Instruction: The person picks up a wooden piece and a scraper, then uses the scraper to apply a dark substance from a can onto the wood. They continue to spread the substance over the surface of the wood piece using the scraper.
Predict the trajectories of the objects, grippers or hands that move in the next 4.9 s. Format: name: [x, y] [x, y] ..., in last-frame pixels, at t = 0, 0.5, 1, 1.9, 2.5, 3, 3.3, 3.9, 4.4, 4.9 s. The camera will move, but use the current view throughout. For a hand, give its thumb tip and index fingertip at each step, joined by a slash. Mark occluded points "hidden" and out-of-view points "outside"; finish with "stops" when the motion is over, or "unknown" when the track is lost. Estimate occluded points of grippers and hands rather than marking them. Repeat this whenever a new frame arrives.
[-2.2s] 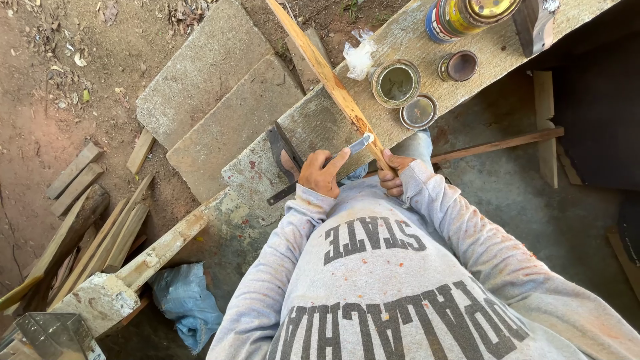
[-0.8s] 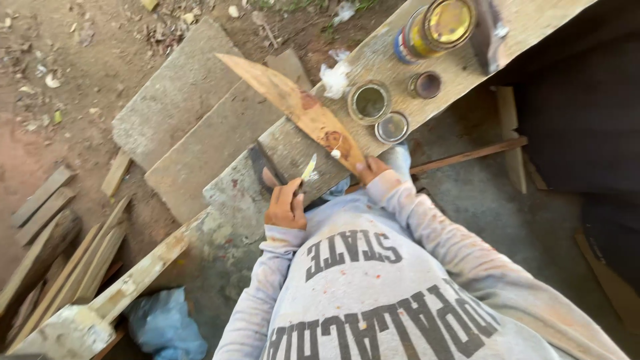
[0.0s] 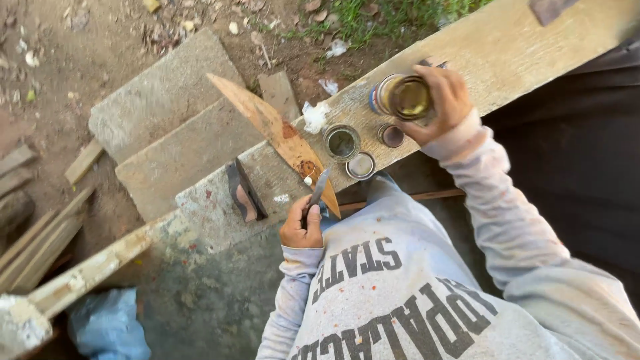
thin metal scraper blade: [313, 200] [326, 209] [363, 157] [375, 114] [372, 115] [372, 128] [365, 133] [363, 117] [361, 107] [346, 85]
yellow can with gold lid: [408, 98] [428, 136] stops
large silver can lid: hidden [404, 111] [404, 111] [404, 111] [404, 111] [404, 111] [408, 109] [445, 82] [452, 74] [452, 70]
left hand: [313, 211]/[310, 198] [328, 210]/[328, 204] [368, 159]/[368, 155] [377, 125]/[374, 125] [377, 129]/[373, 131] [373, 133]/[369, 131] [366, 142]/[360, 134] [383, 106]/[372, 104] [386, 103]/[370, 103] [390, 93]/[382, 99]
right hand: [399, 117]/[421, 70] [427, 158]/[430, 114] [386, 130]/[383, 79] [382, 132]/[369, 93] [382, 138]/[366, 100] [383, 143]/[385, 91] [384, 143]/[395, 89] [412, 111]/[425, 71] [413, 99]/[424, 67] [412, 101]/[423, 70]

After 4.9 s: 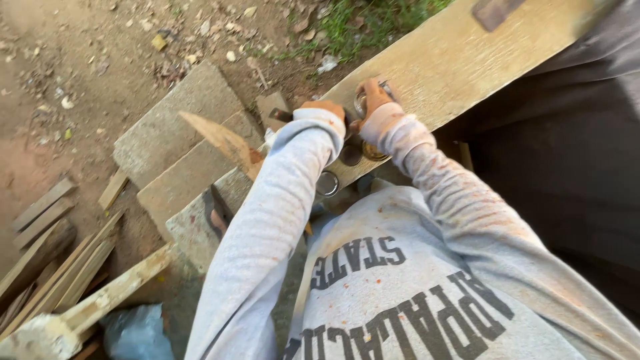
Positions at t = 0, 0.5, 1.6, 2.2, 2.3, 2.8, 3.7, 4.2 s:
thin metal scraper blade: [292, 117] [283, 123] [301, 141] [307, 136] [309, 134] [293, 140] [321, 163] [302, 186]
large silver can lid: [365, 101] [376, 102] [378, 103] stops
left hand: [333, 119]/[332, 124] [332, 132]/[327, 123] [337, 136]/[343, 130] [342, 126]/[343, 125] [346, 129]/[347, 130] [341, 137]/[339, 132] [316, 173]/[312, 159] [302, 196]/[299, 182]
right hand: [354, 125]/[360, 94] [366, 126]/[371, 93] [364, 129]/[373, 93] [368, 128]/[376, 95] stops

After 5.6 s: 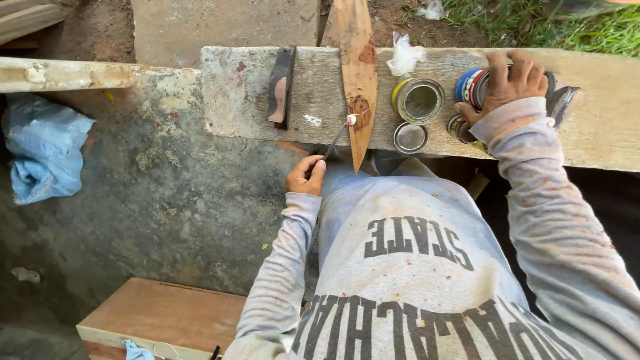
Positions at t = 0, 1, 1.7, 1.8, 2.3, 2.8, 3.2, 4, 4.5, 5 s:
thin metal scraper blade: [324, 160] [329, 159] [336, 157] [332, 159] [328, 158] [336, 169] [342, 160] [330, 149] [333, 155] [336, 152]
large silver can lid: [499, 88] [512, 87] stops
left hand: [321, 166]/[322, 159] [336, 162]/[339, 147] [342, 159]/[349, 144] [337, 160]/[345, 144] [338, 161]/[346, 142] [348, 168]/[359, 146] [353, 161]/[364, 144] [349, 153]/[364, 134] [345, 148]/[359, 136] [354, 149]/[368, 134]
right hand: [465, 106]/[490, 55] [394, 153]/[385, 172] [404, 151]/[399, 173] [404, 151]/[400, 172] [398, 153]/[395, 172] [398, 155]/[391, 171] [399, 156]/[392, 169] stops

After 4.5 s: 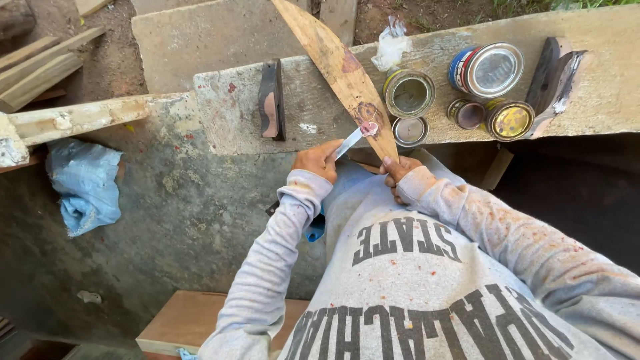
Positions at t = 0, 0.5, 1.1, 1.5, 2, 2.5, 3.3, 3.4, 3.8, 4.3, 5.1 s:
thin metal scraper blade: [319, 167] [321, 164] [321, 165] [318, 166] [319, 168] [319, 171] [322, 168] [313, 169] [321, 167] [325, 166] [343, 170]
left hand: [330, 158]/[343, 144] [338, 158]/[350, 141] [338, 165]/[352, 142] [333, 152]/[344, 139] [329, 159]/[341, 146] [341, 160]/[354, 145] [337, 166]/[353, 151] [331, 161]/[345, 149] [342, 159]/[358, 146] [343, 161]/[356, 149] [344, 161]/[350, 161]

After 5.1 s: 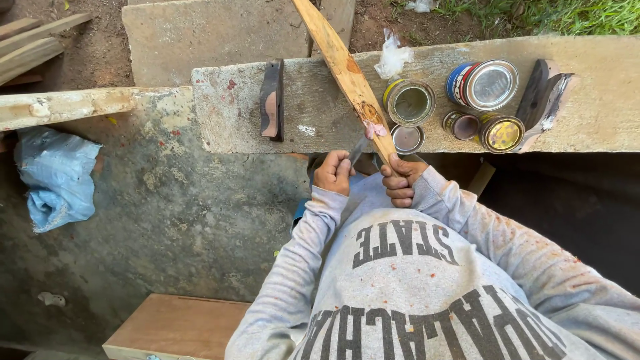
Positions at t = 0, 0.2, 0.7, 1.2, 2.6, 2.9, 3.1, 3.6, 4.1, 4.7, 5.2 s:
pointed curved wooden piece: [348, 74] [344, 71] [347, 70] [347, 69] [345, 75] [347, 71] [345, 75] [344, 50] [368, 51] stops
thin metal scraper blade: [343, 168] [339, 166] [324, 166] [322, 164] [336, 172] [350, 160] [340, 167] [322, 175] [376, 181] [394, 161] [397, 163]
left hand: [345, 160]/[351, 159] [345, 156]/[354, 147] [343, 161]/[356, 144] [339, 156]/[349, 144] [337, 169]/[343, 162] [360, 151]/[360, 161] [350, 159]/[348, 169] [329, 169]/[330, 175] [393, 177]/[396, 160] [408, 164]/[417, 144] [407, 163]/[417, 145]
right hand: [395, 151]/[390, 170] [393, 153]/[387, 170] [389, 154]/[385, 170] [391, 155]/[387, 171] [395, 150]/[391, 174] [397, 149]/[394, 174] [396, 151]/[393, 175] [370, 160]/[382, 154] [466, 152]/[485, 126] [438, 144]/[457, 114] [439, 147]/[457, 114]

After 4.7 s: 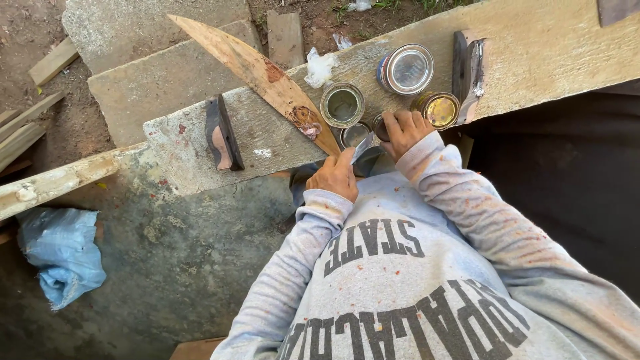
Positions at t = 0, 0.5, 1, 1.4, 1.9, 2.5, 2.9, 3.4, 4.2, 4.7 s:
thin metal scraper blade: [337, 171] [341, 171] [346, 168] [341, 174] [331, 181] [336, 181] [344, 188] [317, 194] [326, 189] [317, 194]
small can of dark paste: [384, 126] [383, 127] [382, 127] [384, 128] [384, 128] [388, 157] [384, 173] [372, 169] [380, 160] [380, 152]
small brown can lid: [385, 128] [385, 128] [386, 129] [421, 116] [443, 111] stops
left hand: [350, 171]/[353, 149] [350, 170]/[355, 150] [362, 168]/[362, 155] [355, 170]/[355, 156] [347, 177]/[341, 162] [356, 172]/[358, 162] [359, 176]/[361, 174] [361, 187]/[359, 184] [334, 188]/[340, 185] [323, 190]/[331, 188]
right hand: [379, 143]/[385, 112] [382, 145]/[387, 111] [385, 141]/[380, 121] [404, 135]/[410, 104] [389, 156]/[403, 109] [375, 168]/[384, 142] [377, 182]/[370, 159] [366, 170]/[359, 155] [370, 166]/[367, 146] [369, 163]/[374, 136]

